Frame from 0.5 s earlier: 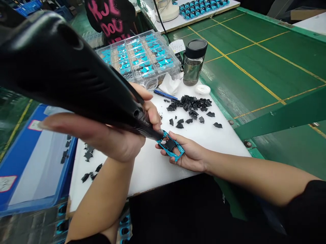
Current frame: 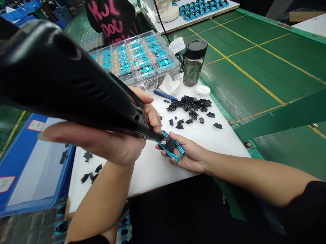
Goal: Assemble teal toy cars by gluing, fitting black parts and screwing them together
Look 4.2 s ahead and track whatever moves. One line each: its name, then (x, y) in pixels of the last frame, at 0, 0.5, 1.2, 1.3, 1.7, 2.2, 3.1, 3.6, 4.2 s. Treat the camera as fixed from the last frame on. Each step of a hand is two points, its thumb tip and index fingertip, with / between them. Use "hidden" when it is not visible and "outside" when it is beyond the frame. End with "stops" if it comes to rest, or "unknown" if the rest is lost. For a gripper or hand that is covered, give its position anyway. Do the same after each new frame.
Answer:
black electric screwdriver: (84, 91) (65, 67) (88, 93) (83, 98) (108, 103) (102, 105) (98, 96) (88, 96) (79, 95)
teal toy car body: (171, 146) (157, 152) (139, 154) (138, 153) (133, 153) (122, 161) (96, 166) stops
right hand: (169, 132)/(160, 138) (160, 158)/(160, 148) (163, 161)/(159, 146) (163, 161)/(159, 146) (160, 164)/(158, 147) (161, 144)/(163, 142) (154, 130)/(152, 132) (149, 133)/(151, 135) (148, 139)/(148, 133)

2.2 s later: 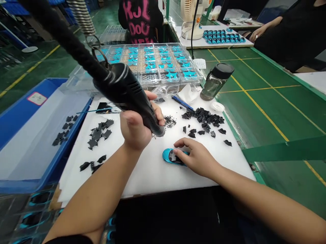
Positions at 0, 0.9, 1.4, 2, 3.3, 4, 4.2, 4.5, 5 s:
black electric screwdriver: (132, 97) (126, 88) (118, 86) (111, 84) (172, 52) stops
teal toy car body: (176, 157) (149, 157) (149, 157) (149, 157) (192, 150) (193, 149) (194, 150) (194, 152) (193, 156)
left hand: (117, 115)/(156, 97) (93, 110)/(147, 93) (79, 113)/(148, 92) (47, 120)/(147, 92) (174, 150)/(176, 133) (178, 145)/(181, 144) (177, 144)/(181, 145) (174, 145)/(177, 140) (172, 162)/(182, 150)
right hand: (174, 148)/(174, 147) (166, 133)/(163, 135) (164, 135)/(164, 137) (161, 140)/(164, 134) (179, 163)/(185, 147) (179, 163)/(183, 146) (178, 163)/(183, 147) (180, 163)/(181, 150) (183, 163)/(181, 156)

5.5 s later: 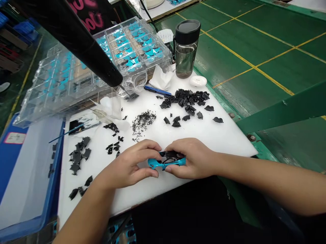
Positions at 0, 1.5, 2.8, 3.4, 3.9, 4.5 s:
teal toy car body: (167, 160) (132, 168) (151, 166) (152, 167) (149, 168) (154, 162)
left hand: (158, 173)/(162, 160) (156, 150)/(151, 139) (150, 142)/(149, 151) (154, 143)/(152, 150) (151, 149)/(152, 152) (155, 150)/(156, 138)
right hand: (165, 169)/(166, 158) (171, 139)/(161, 161) (170, 138)/(161, 167) (170, 140)/(162, 169) (167, 172)/(166, 160) (170, 161)/(165, 139)

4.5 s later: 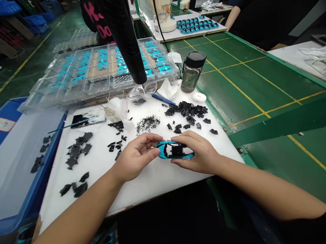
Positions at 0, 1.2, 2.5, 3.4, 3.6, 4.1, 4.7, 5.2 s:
left hand: (160, 150)/(162, 139) (157, 148)/(162, 145) (157, 147)/(162, 143) (157, 145)/(160, 146) stops
right hand: (172, 161)/(171, 140) (173, 169)/(170, 143) (173, 169)/(171, 141) (171, 167)/(168, 143) stops

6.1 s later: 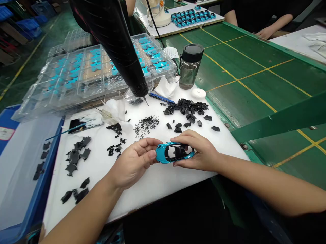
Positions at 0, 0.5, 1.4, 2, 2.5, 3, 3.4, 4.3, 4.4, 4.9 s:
left hand: (158, 149)/(162, 143) (158, 148)/(162, 146) (156, 147)/(160, 151) (163, 164)/(165, 143) (164, 164)/(167, 143) (167, 167)/(167, 143) (167, 166)/(169, 144) (166, 167)/(168, 146) stops

